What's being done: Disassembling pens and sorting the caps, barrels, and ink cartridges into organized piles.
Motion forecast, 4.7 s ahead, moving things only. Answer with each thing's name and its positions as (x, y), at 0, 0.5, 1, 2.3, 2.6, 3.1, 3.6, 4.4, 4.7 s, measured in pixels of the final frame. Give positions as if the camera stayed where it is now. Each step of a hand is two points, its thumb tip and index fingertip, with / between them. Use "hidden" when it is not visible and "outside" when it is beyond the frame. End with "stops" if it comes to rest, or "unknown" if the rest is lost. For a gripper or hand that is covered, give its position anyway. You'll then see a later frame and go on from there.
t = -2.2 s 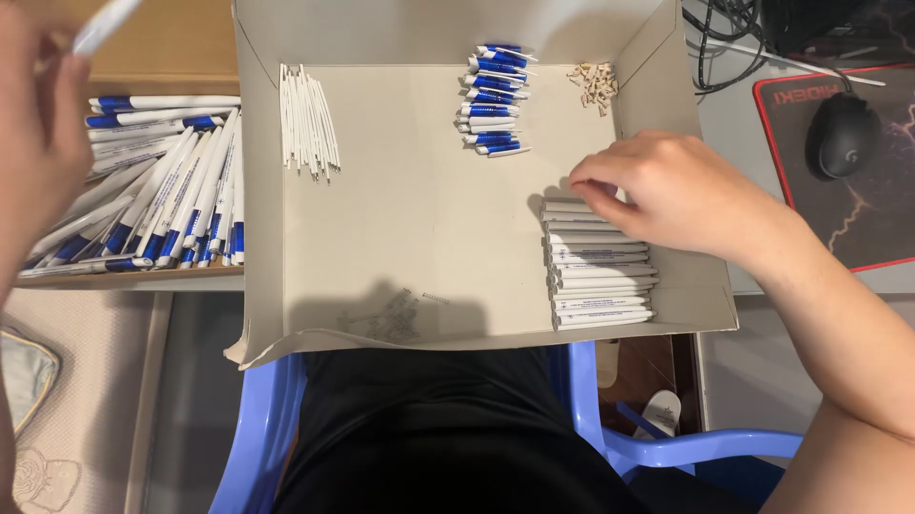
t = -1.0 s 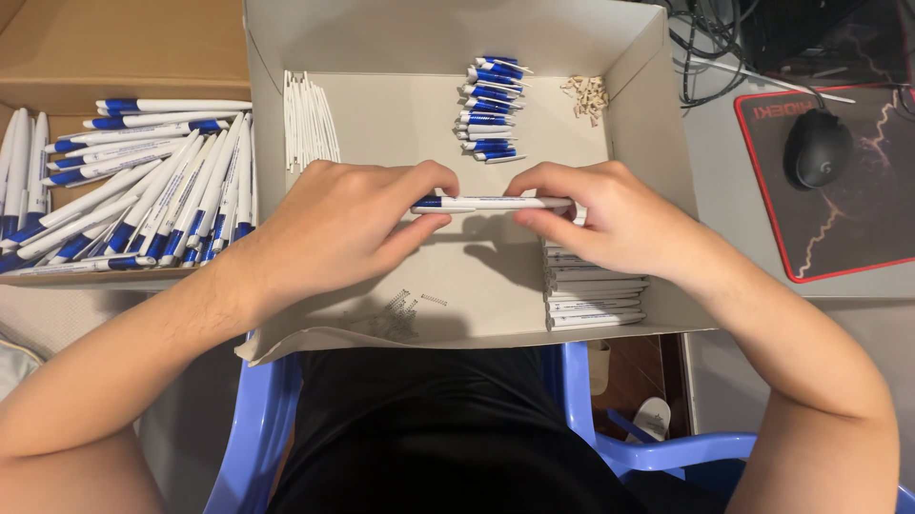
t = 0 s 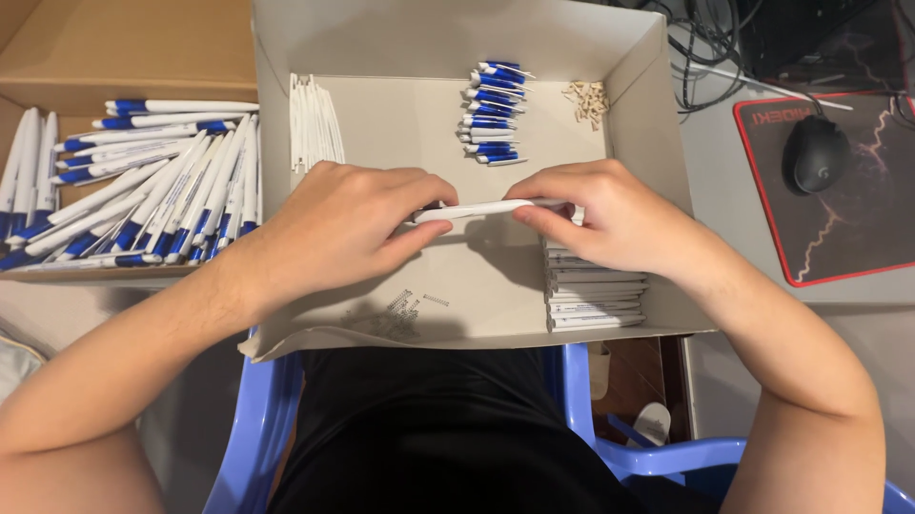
left hand: (441, 221)/(446, 210) (432, 213)/(433, 196) (436, 215)/(413, 226) (413, 216)/(424, 206) (409, 219)/(419, 224) (409, 228)/(420, 224) stops
right hand: (517, 214)/(504, 210) (533, 197)/(536, 219) (533, 200)/(533, 221) (522, 206)/(523, 219) (519, 218)/(519, 219) (519, 220)/(524, 214) (521, 220)/(512, 220) (520, 230)/(523, 217) (523, 215)/(513, 220)

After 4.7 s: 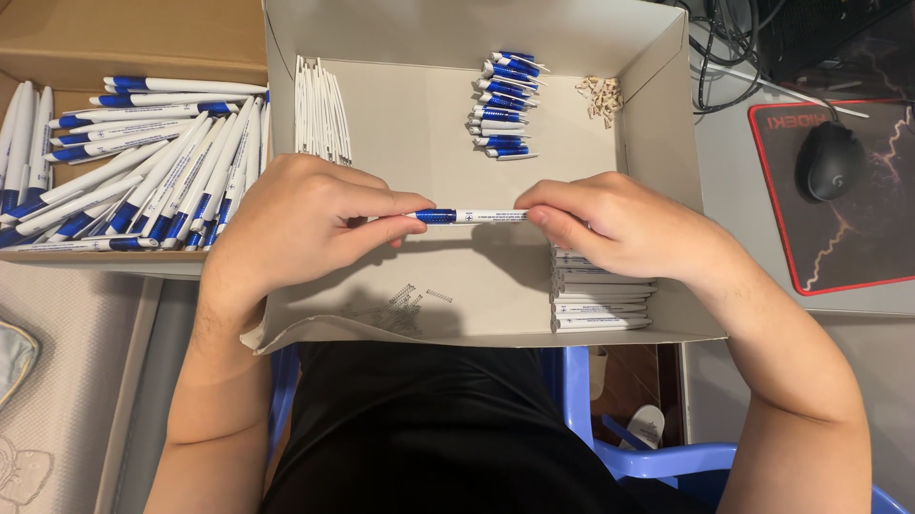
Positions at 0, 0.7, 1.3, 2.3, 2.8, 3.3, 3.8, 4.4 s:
left hand: (419, 223)/(429, 219) (420, 224)/(431, 219) (420, 222)/(433, 221) (423, 224)/(431, 225) (422, 220)/(396, 249) (423, 219)/(395, 250) (423, 222)/(401, 250) (426, 222)/(409, 249)
right hand: (536, 216)/(524, 221) (537, 215)/(531, 227) (531, 231)/(521, 236) (532, 223)/(527, 214) (532, 225)/(530, 211) (532, 225)/(499, 210) (531, 225)/(507, 221) (530, 216)/(502, 209)

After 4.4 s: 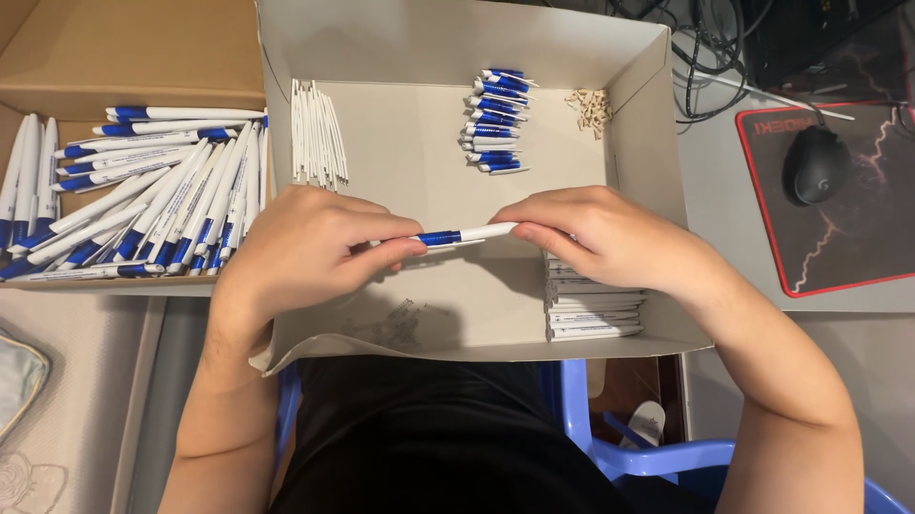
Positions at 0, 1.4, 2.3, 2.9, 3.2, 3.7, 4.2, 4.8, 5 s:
white pen barrel: (499, 228) (489, 226) (538, 199) (576, 177) (558, 213) (558, 209) (568, 190) (558, 197) (577, 194)
blue pen cap with clip: (437, 238) hidden (396, 248) (495, 186) (506, 184) (516, 188) (511, 183) (507, 172) (514, 160)
left hand: (419, 243)/(404, 267) (412, 226)/(419, 231) (377, 231)/(397, 225) (483, 169)/(505, 159) (480, 168)/(534, 163) (514, 201)/(534, 189) (508, 188)/(534, 178) (500, 179)/(536, 164) (511, 164)/(518, 161)
right hand: (520, 233)/(493, 225) (520, 234)/(511, 223) (542, 210)/(533, 203) (565, 136)/(598, 214) (539, 153)/(488, 216) (542, 152)/(512, 232) (551, 139)/(519, 197) (527, 153)/(502, 188) (534, 160)/(517, 168)

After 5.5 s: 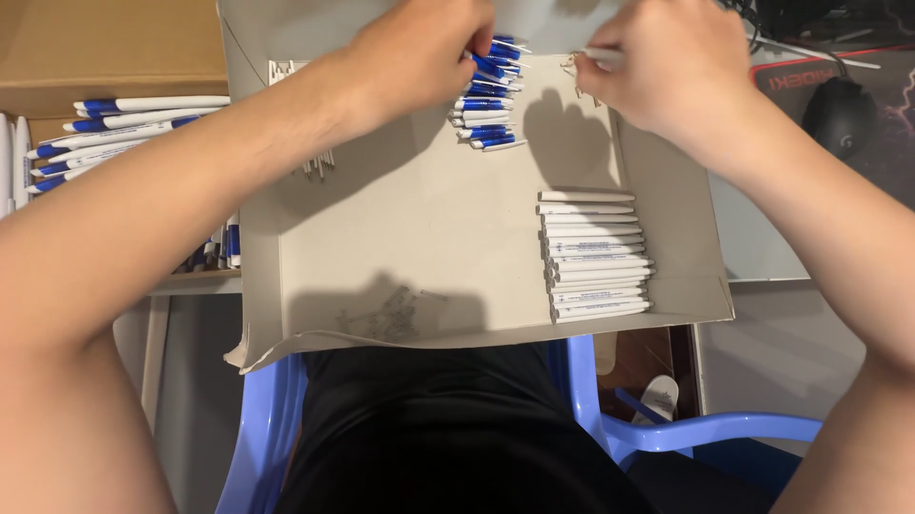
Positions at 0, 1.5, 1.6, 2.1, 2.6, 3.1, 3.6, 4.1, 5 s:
white pen barrel: (606, 56) (551, 144) (548, 149) (536, 155) hidden hidden hidden (546, 191) (540, 196)
thin white ink cartridge: hidden (519, 142) (516, 146) (505, 153) (480, 154) (474, 173) (420, 152) (337, 131) hidden
left hand: (451, 58)/(473, 60) (492, 135)/(482, 148) (488, 142)/(481, 153) (489, 148)/(462, 164) (453, 155)/(457, 150) (424, 170)/(426, 175) (362, 139)/(358, 149) (280, 54)/(293, 85) (340, 115)/(341, 132)
right hand: (593, 68)/(605, 73) (530, 143)/(548, 154) (526, 148)/(543, 154) (511, 157)/(528, 155) (515, 158)/(517, 162) (521, 175)/(527, 181) (535, 181)/(534, 197) (521, 195)/(522, 204) (513, 208)/(515, 206)

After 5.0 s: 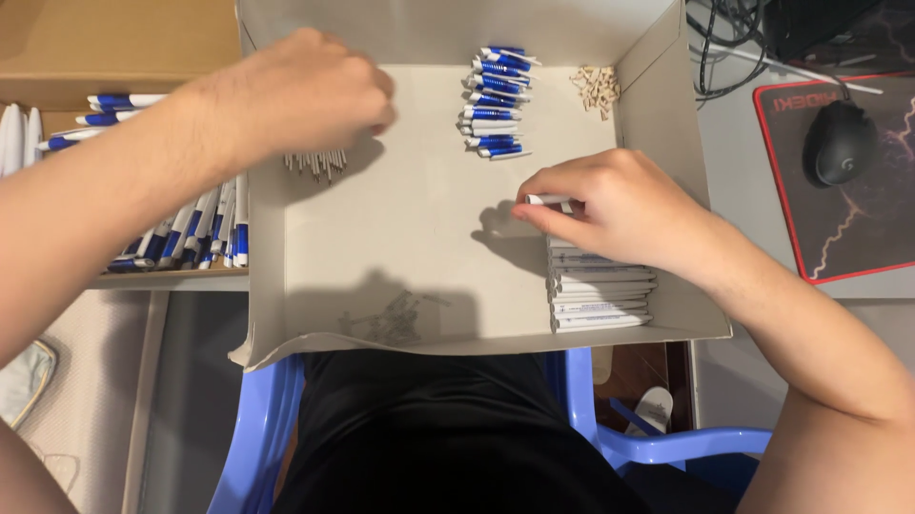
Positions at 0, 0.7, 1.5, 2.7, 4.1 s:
white pen barrel: (549, 201) (518, 209) (576, 179) (581, 205) (584, 196)
left hand: (354, 115)/(355, 131) (503, 237)/(505, 226) (421, 231)/(401, 241) (232, 121)/(219, 122) (152, 139)/(129, 114)
right hand: (522, 213)/(523, 211) (526, 209)/(522, 196) (593, 192)/(569, 171) (584, 228)/(573, 215) (622, 157)/(618, 164)

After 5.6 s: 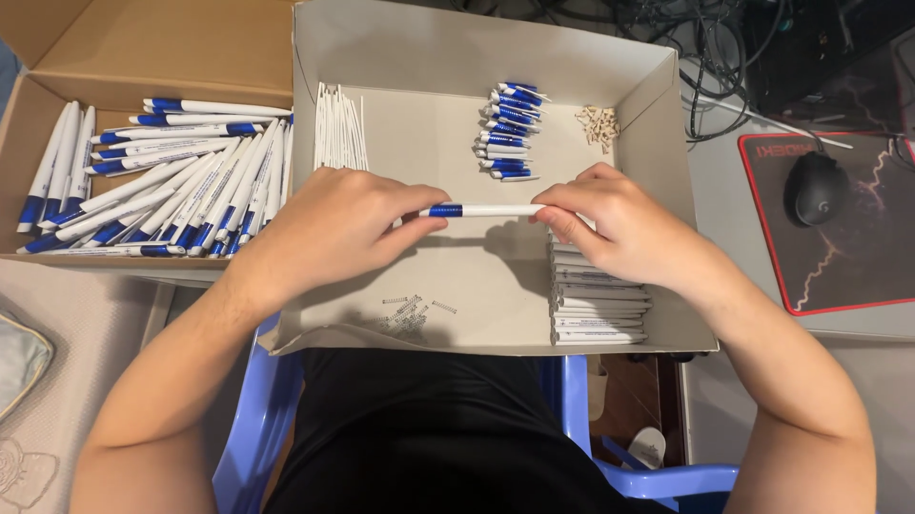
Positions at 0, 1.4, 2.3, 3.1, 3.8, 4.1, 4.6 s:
left hand: (440, 223)/(445, 213) (451, 232)/(420, 244) (439, 213)/(452, 200) (428, 211)/(447, 200) stops
right hand: (541, 215)/(536, 231) (555, 216)/(558, 240) (562, 203)/(550, 229) (553, 207)/(548, 218) (555, 206)/(549, 231) (555, 213)/(548, 225) (557, 209)/(554, 230)

